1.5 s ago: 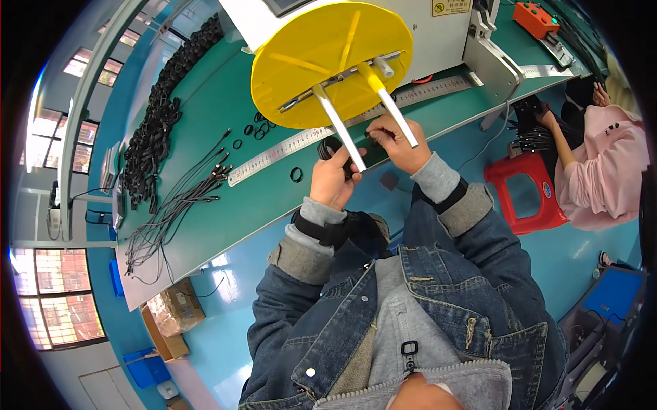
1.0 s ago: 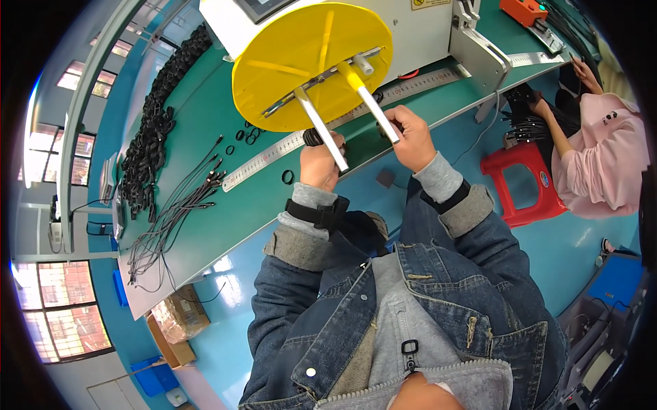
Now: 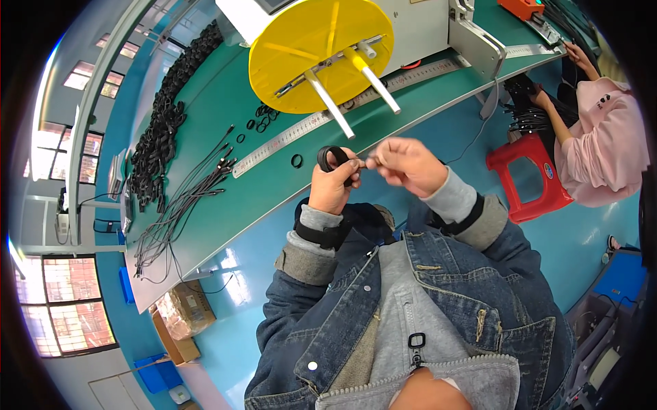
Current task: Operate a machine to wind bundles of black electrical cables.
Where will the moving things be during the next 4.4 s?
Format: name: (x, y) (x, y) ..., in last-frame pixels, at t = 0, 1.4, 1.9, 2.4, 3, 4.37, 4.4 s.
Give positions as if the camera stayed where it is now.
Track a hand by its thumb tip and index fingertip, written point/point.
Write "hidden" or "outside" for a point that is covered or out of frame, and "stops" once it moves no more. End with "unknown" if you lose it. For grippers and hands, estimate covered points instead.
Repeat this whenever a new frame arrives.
black cable: (331, 158) (365, 177) (367, 175) (357, 182) (365, 189) hidden hidden
left hand: (358, 163)/(356, 158) (341, 165)/(378, 169) (346, 163)/(381, 175) (342, 162)/(381, 170) (352, 165)/(383, 188) (389, 208)/(383, 191) (387, 205)/(382, 189)
right hand: (378, 164)/(375, 167) (383, 150)/(380, 156) (361, 165)/(369, 162) (358, 167)/(374, 163) (366, 180)/(380, 174) (360, 199)/(375, 190) (357, 200)/(372, 191)

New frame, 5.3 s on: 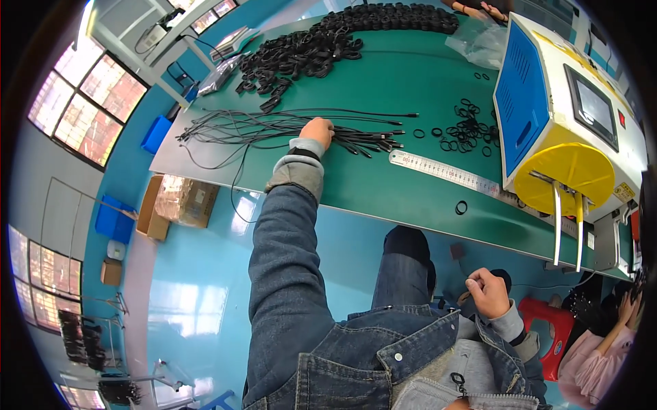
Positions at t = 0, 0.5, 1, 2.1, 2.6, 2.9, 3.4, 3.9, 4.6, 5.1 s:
black cable: hidden hidden hidden (334, 171) (348, 160) (458, 262) (566, 220) (557, 189) (557, 194) (555, 224)
left hand: (331, 137)/(329, 128) (327, 148)/(323, 140) (316, 160)/(315, 155) (325, 178)/(320, 169) (343, 165)/(346, 162) (440, 258)/(444, 252) (546, 225)/(549, 219) (544, 196)/(546, 190) (535, 197)/(540, 186) (529, 231)/(538, 217)
right hand: (470, 282)/(473, 281) (475, 288)/(477, 288) (470, 284)/(473, 284) (460, 289)/(463, 288) (481, 286)/(486, 276) (505, 298)/(527, 279) (574, 246)/(584, 240) (564, 208)/(570, 206) (536, 267)/(536, 266) (526, 274)/(525, 274)

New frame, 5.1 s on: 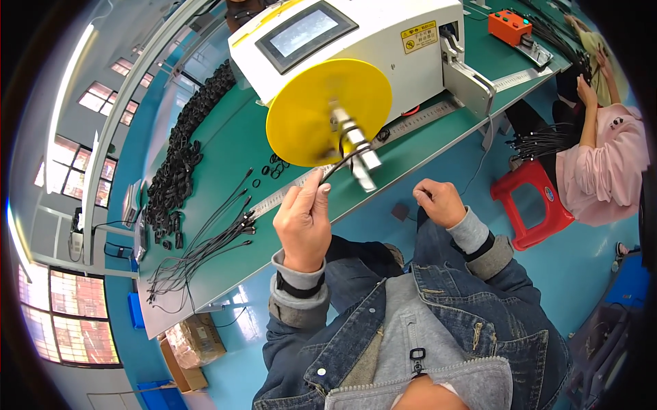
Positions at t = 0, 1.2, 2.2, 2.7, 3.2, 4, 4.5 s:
black cable: (347, 156) (357, 151) (361, 155) (372, 151) (367, 151) (365, 145) (372, 154)
left hand: (327, 188)/(320, 172) (355, 180)/(349, 167) (342, 187)/(346, 174) (373, 175)/(346, 132) (368, 171)/(335, 135) (362, 175)/(332, 132) (373, 165)/(356, 149)
right hand: (418, 193)/(419, 193) (384, 162)/(386, 147) (387, 159)/(383, 134) (399, 160)/(379, 133) (389, 166)/(393, 128) (380, 161)/(373, 102) (371, 165)/(380, 131)

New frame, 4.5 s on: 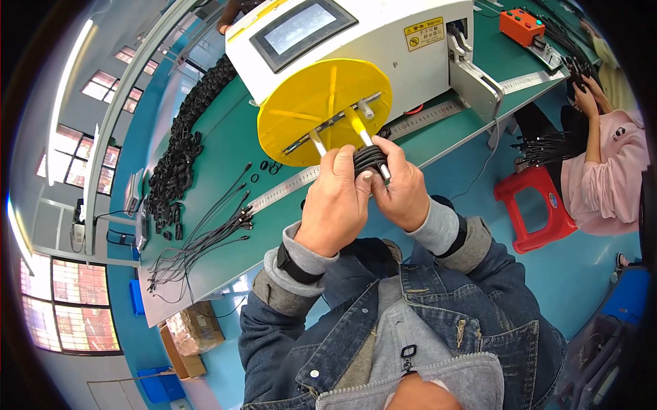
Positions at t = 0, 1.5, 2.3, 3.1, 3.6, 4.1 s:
black cable: (369, 159) (384, 246) (373, 257) (374, 256) (377, 244) (377, 247)
left hand: (368, 172)/(352, 154) (398, 259)/(395, 259) (381, 280)/(386, 271) (385, 261)/(391, 267) (371, 254)/(376, 247) (370, 262)/(372, 253)
right hand: (367, 170)/(378, 136) (383, 251)/(388, 237) (374, 251)/(369, 249) (375, 250)/(375, 246) (383, 234)/(386, 231) (382, 240)/(388, 238)

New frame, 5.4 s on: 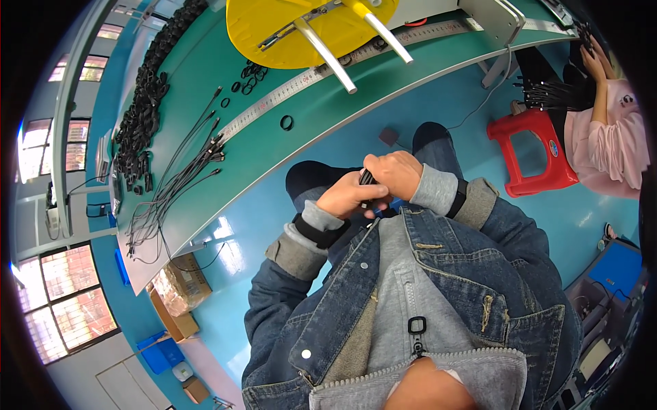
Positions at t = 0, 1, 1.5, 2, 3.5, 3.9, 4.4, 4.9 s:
black cable: (366, 179) (363, 192) (346, 162) (343, 137) (379, 158) (385, 150) (378, 156) (392, 165)
small black rubber band: hidden hidden (349, 63) (362, 131) hidden hidden hidden hidden
left hand: (381, 183)/(385, 180) (380, 210)/(377, 211) (368, 169)/(368, 164) (364, 140)/(366, 134) (395, 178)/(404, 161) (374, 166)/(377, 158) (377, 165)/(369, 159) (400, 179)/(387, 165)
right hand: (375, 175)/(380, 168) (370, 186)/(370, 179) (352, 79)/(354, 72) (366, 127)/(366, 136) (394, 152)/(390, 145) (400, 141)/(398, 132) (398, 151)/(394, 136) (387, 168)/(384, 149)

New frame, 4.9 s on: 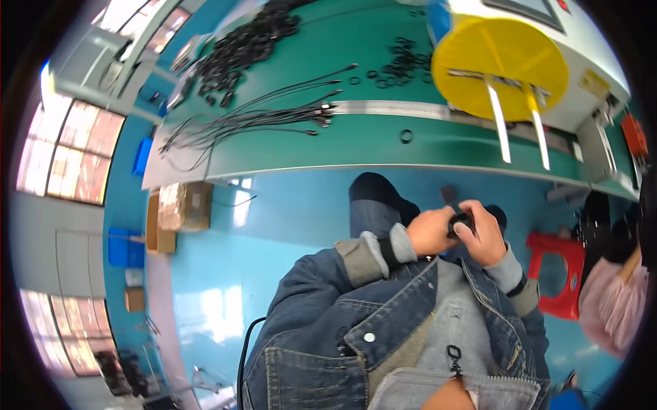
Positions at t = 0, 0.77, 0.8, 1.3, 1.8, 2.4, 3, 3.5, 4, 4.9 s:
black cable: (461, 224) (254, 99) (236, 85) hidden hidden hidden hidden hidden hidden hidden
black cable: hidden hidden hidden (281, 119) (409, 171) (500, 99) (489, 88) (490, 98) (512, 113) (513, 120)
left hand: (459, 239)/(454, 222) (267, 109)/(278, 114) (263, 102)/(265, 103) (272, 116)/(273, 109) (361, 158)/(379, 146) (472, 102)/(470, 96) (457, 93)/(456, 84) (453, 109)/(457, 93) (492, 128)/(498, 108) (514, 121)/(517, 108)
right hand: (459, 225)/(464, 209) (433, 220)/(433, 222) (437, 222)/(437, 223) (450, 225)/(452, 223) (477, 210)/(489, 185) (523, 118)/(534, 121) (522, 166)/(528, 168) (506, 205)/(509, 208) (515, 200)/(518, 202) (516, 149)/(518, 146)

